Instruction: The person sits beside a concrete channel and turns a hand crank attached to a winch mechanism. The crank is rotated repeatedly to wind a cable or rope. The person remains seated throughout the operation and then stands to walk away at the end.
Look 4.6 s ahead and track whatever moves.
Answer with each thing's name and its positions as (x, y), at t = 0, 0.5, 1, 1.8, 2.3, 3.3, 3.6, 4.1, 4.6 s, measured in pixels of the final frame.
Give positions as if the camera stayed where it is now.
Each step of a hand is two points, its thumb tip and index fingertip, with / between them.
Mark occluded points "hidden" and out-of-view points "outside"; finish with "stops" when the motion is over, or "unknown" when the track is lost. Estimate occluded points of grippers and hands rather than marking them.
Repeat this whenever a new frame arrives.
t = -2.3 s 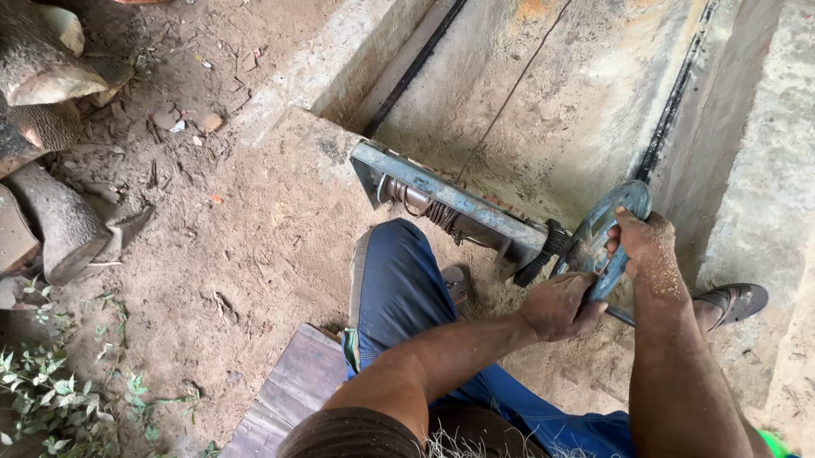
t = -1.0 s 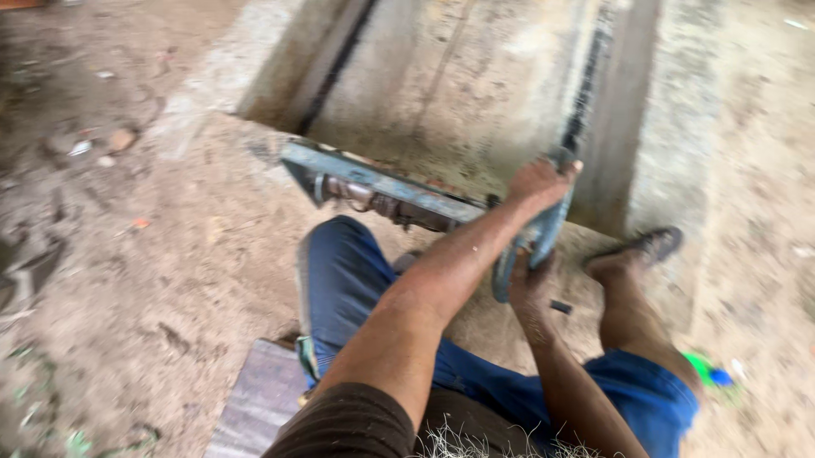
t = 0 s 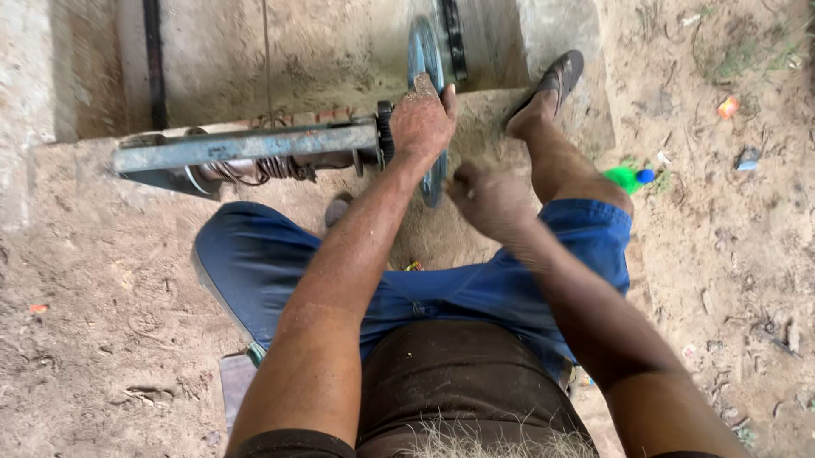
left hand: (451, 89)/(424, 85) (454, 117)/(428, 100) (450, 140)/(428, 126) (454, 155)/(432, 138) (454, 151)/(435, 141) (444, 174)/(431, 163) (400, 124)/(403, 123) (434, 37)/(418, 73) (443, 54)/(430, 80)
right hand: (440, 185)/(456, 180) (529, 347)/(532, 314) (556, 374)/(559, 322) (547, 351)/(552, 285) (504, 248)/(519, 194) (425, 89)/(438, 71) (423, 124)/(438, 96) (423, 140)/(439, 110) (418, 142)/(437, 111)

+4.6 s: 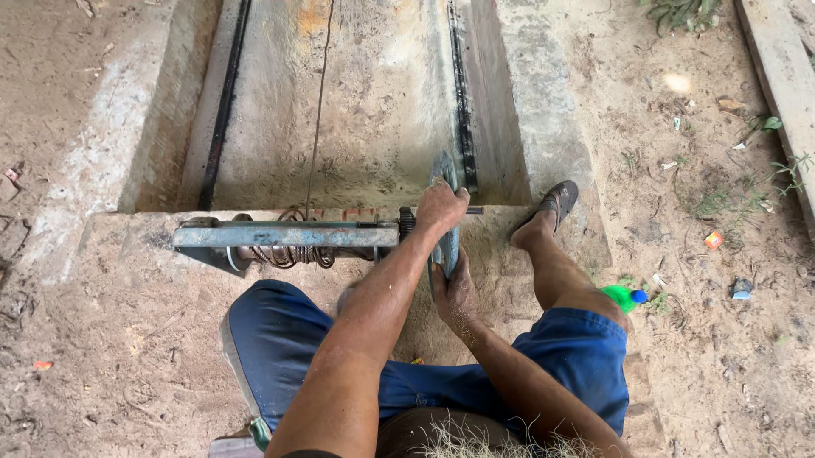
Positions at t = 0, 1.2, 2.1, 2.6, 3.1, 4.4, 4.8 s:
left hand: (463, 189)/(449, 207) (467, 241)/(448, 224) (472, 258)/(455, 243) (467, 261)/(448, 230) (469, 275)/(453, 245) (453, 177)/(448, 192) (466, 180)/(456, 200)
right hand: (436, 263)/(456, 239) (419, 297)/(421, 291) (464, 233)/(449, 242) (434, 176)/(434, 184) (452, 192)/(460, 180) (453, 260)/(456, 245) (482, 248)/(455, 256)

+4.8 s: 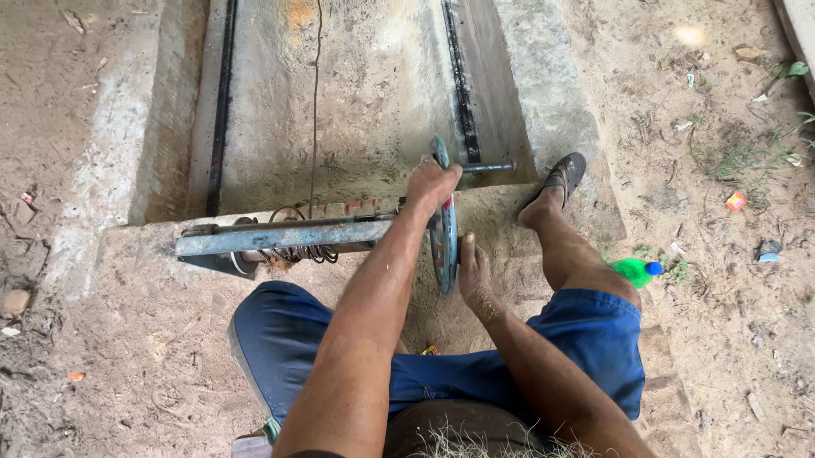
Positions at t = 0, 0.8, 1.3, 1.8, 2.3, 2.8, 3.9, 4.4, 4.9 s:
left hand: (453, 164)/(446, 185) (465, 259)/(442, 228) (465, 291)/(456, 270) (436, 273)/(439, 269) (442, 156)/(422, 165) (457, 188)/(448, 198) (465, 286)/(445, 255) (444, 292)/(450, 275) (444, 176)/(440, 178)
right hand: (473, 233)/(448, 243) (475, 273)/(474, 279) (434, 175)/(445, 177) (430, 211)/(435, 207) (436, 257)/(444, 241) (433, 287)/(440, 261) (431, 171)/(435, 169) (441, 213)/(454, 185) (445, 247)/(462, 219)

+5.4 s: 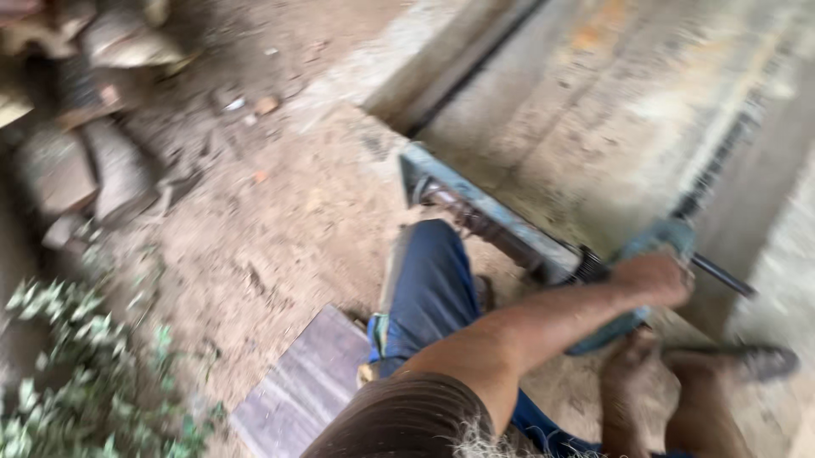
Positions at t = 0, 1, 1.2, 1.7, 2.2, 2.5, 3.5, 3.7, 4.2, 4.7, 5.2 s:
blue metal hand crank wheel: (633, 286) (623, 269) (628, 275) (628, 291) (630, 295) (631, 291) (630, 288) (629, 287) (623, 292) (619, 297) (629, 296)
left hand: (680, 280)/(663, 283) (596, 342)/(588, 335) (576, 355)/(575, 355) (559, 340)/(554, 338) (620, 252)/(623, 261) (683, 232)/(647, 233) (661, 290)/(636, 267) (649, 307)/(624, 277) (604, 351)/(591, 338) (584, 367)/(582, 349) (552, 357)/(559, 344)
right hand: (634, 328)/(649, 314) (670, 222)/(664, 226) (656, 228)/(652, 236) (635, 284)/(651, 279) (601, 315)/(603, 319) (590, 321)/(593, 323) (565, 350)/(565, 344) (610, 328)/(602, 332) (679, 239)/(674, 248) (648, 256)/(653, 256) (636, 291)/(662, 286)

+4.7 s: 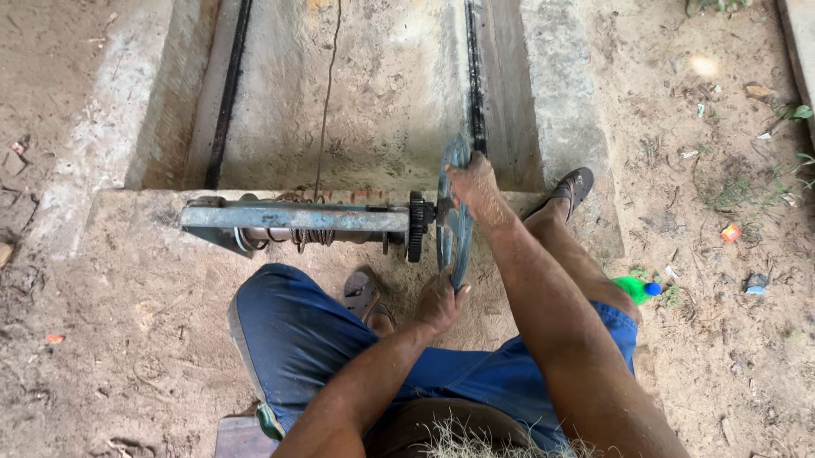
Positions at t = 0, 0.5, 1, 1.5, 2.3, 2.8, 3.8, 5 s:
blue metal hand crank wheel: (453, 214) (457, 210) (457, 208) (453, 213) (457, 209) (454, 209) (455, 216) (464, 195)
left hand: (468, 285)/(459, 272) (444, 294)/(444, 278) (440, 191)/(439, 189) (471, 149)/(460, 175) (481, 210)/(453, 194) (479, 240)/(452, 215) (456, 260)/(462, 264) (488, 158)/(462, 154)
right hand: (448, 170)/(454, 166) (457, 204)/(473, 185) (454, 231)/(454, 235) (440, 264)/(453, 254) (486, 239)/(477, 237) (475, 161)/(487, 150) (478, 210)/(494, 189) (466, 251)/(489, 228)

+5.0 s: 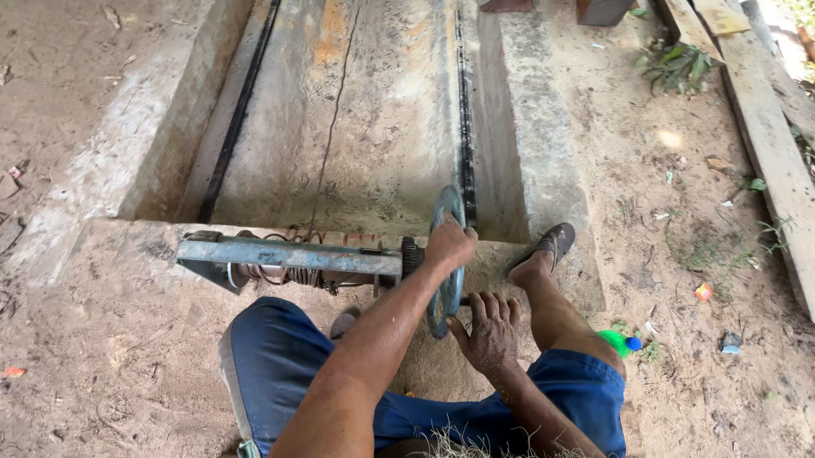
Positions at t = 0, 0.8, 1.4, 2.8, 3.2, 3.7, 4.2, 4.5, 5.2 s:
blue metal hand crank wheel: (446, 261) (435, 261) (427, 259) (434, 265) (437, 258) (438, 260) (431, 264) stops
left hand: (469, 225)/(445, 218) (464, 278)/(444, 265) (447, 318)/(436, 299) (456, 202)/(444, 229) (462, 216)/(454, 228) (467, 225)/(457, 248) (458, 247)/(443, 233) (446, 268)/(429, 238) (451, 304)/(432, 271)
right hand: (447, 319)/(470, 296) (463, 206)/(463, 206) (430, 224)/(433, 218) (427, 301)/(447, 275) (428, 308)/(447, 282) (453, 301)/(442, 286) (477, 263)/(454, 276) (452, 213)/(450, 219) (430, 212)/(436, 218)

